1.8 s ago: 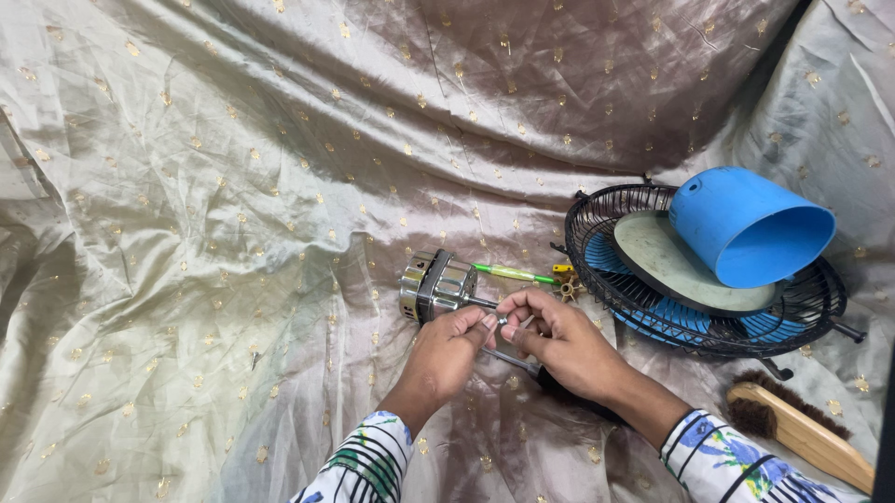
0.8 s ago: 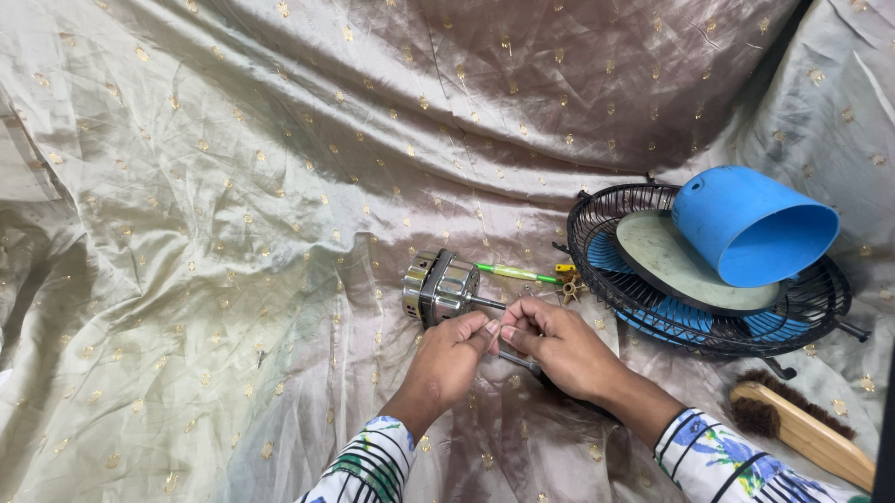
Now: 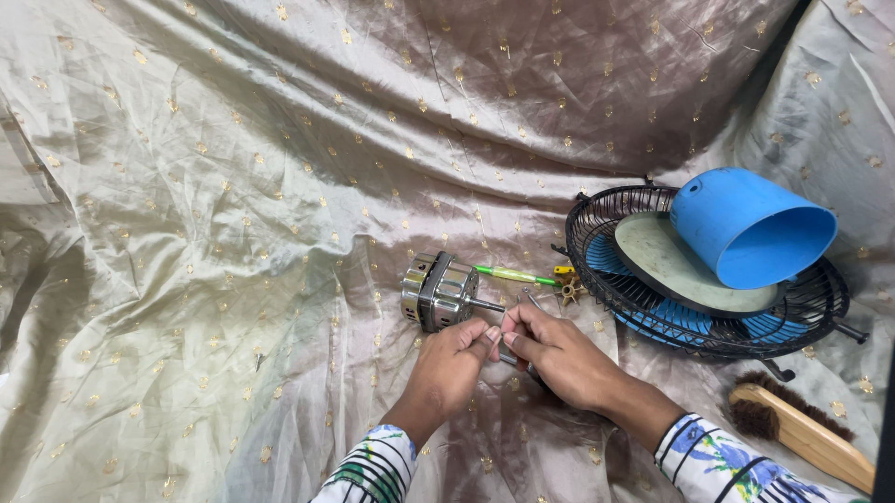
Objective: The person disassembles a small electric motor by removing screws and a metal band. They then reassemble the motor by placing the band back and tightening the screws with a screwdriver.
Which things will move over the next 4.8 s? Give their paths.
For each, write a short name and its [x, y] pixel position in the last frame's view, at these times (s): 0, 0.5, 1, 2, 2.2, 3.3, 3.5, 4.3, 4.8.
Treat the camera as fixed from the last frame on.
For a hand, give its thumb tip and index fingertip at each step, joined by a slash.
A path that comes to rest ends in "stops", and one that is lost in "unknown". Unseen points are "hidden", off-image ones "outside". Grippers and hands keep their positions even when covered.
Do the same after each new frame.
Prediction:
left hand: [491, 333]/[487, 357] [494, 328]/[495, 346] [502, 329]/[501, 345] [495, 327]/[493, 356] [496, 330]/[495, 346] [486, 340]/[495, 329] [495, 341]/[497, 330] [504, 339]/[503, 329] [499, 335]/[501, 324]
right hand: [509, 338]/[511, 344] [512, 343]/[507, 331] [518, 327]/[515, 356] [515, 342]/[507, 328] [509, 342]/[510, 345] [521, 324]/[510, 350] [521, 328]/[510, 346] [525, 335]/[518, 344] [528, 325]/[515, 341]

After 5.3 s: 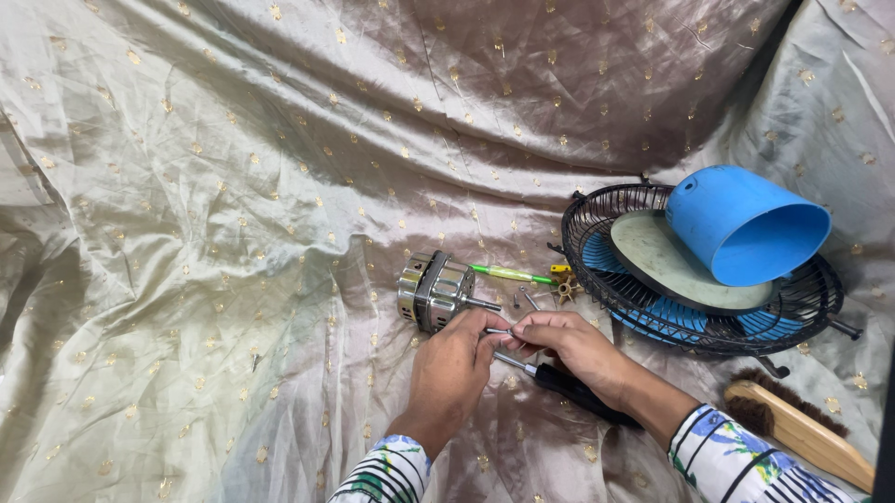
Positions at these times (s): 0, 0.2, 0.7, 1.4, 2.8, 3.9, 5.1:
long silver screw with nut: [499, 331] [499, 333] [499, 332] [498, 334] [488, 351] [496, 357] [497, 352]
left hand: [497, 338]/[498, 324] [498, 338]/[497, 330] [500, 341]/[496, 327] [498, 340]/[494, 328] [489, 359]/[488, 345] [488, 352]/[484, 358] [488, 366]/[484, 352]
right hand: [522, 328]/[510, 342] [518, 336]/[510, 341] [518, 334]/[509, 346] [516, 334]/[508, 342] [503, 347]/[499, 363] [506, 364]/[502, 365] [505, 358]/[503, 361]

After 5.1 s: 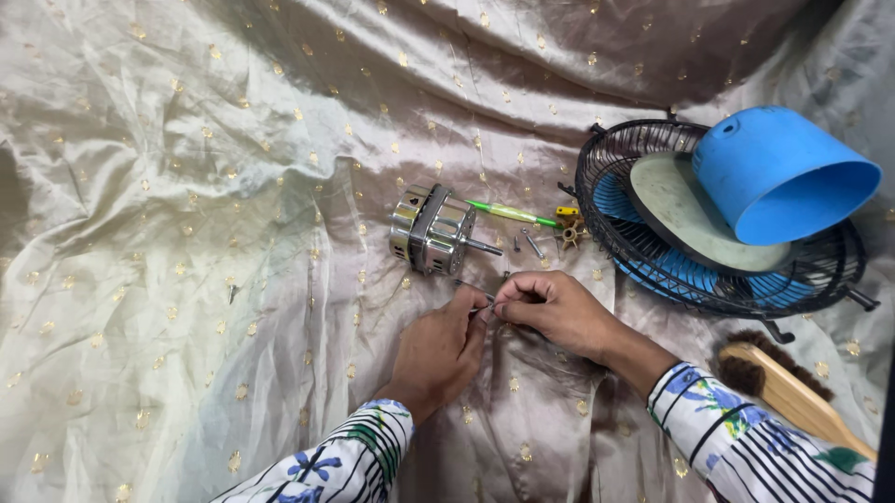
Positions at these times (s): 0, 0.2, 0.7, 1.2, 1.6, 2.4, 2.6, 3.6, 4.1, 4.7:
left hand: [481, 318]/[478, 303] [487, 316]/[478, 320] [488, 316]/[482, 307] [490, 320]/[484, 303] [493, 314]/[486, 327] [498, 317]/[483, 327] [493, 322]/[483, 309] stops
right hand: [499, 310]/[496, 314] [502, 322]/[499, 318] [503, 312]/[500, 319] [505, 315]/[504, 317] stops

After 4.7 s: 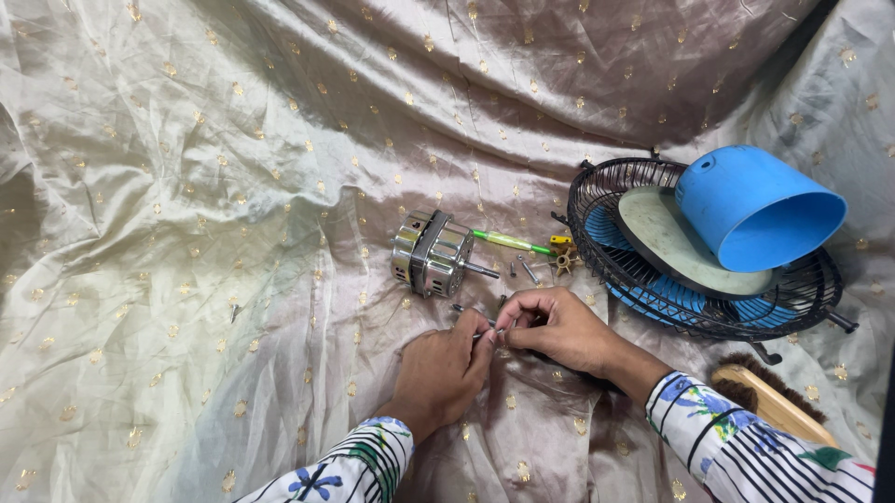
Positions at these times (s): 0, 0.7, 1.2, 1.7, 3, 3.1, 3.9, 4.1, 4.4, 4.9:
right hand: [502, 339]/[501, 337] [504, 339]/[505, 336] [502, 319]/[491, 329] [500, 323]/[491, 330] [502, 325]/[493, 333] [496, 326]/[489, 336] [500, 326]/[492, 332] [501, 334]/[496, 333] [498, 326]/[488, 333] [500, 320]/[487, 331]

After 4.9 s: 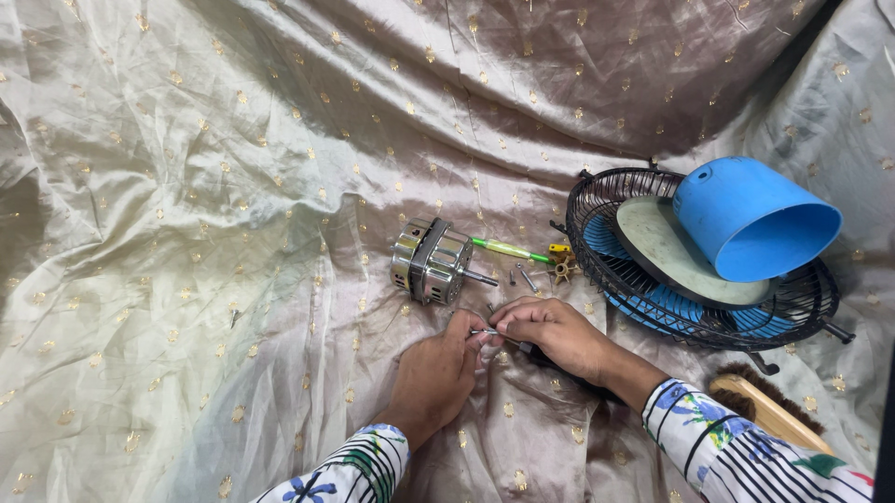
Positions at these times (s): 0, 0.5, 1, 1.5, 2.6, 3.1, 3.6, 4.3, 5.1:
right hand: [501, 327]/[487, 339] [503, 330]/[494, 341] [500, 335]/[496, 338] [502, 342]/[501, 338] [499, 331]/[491, 334] [494, 340]/[491, 338] [495, 346]/[492, 328] [497, 330]/[490, 335] [494, 343]/[497, 336]

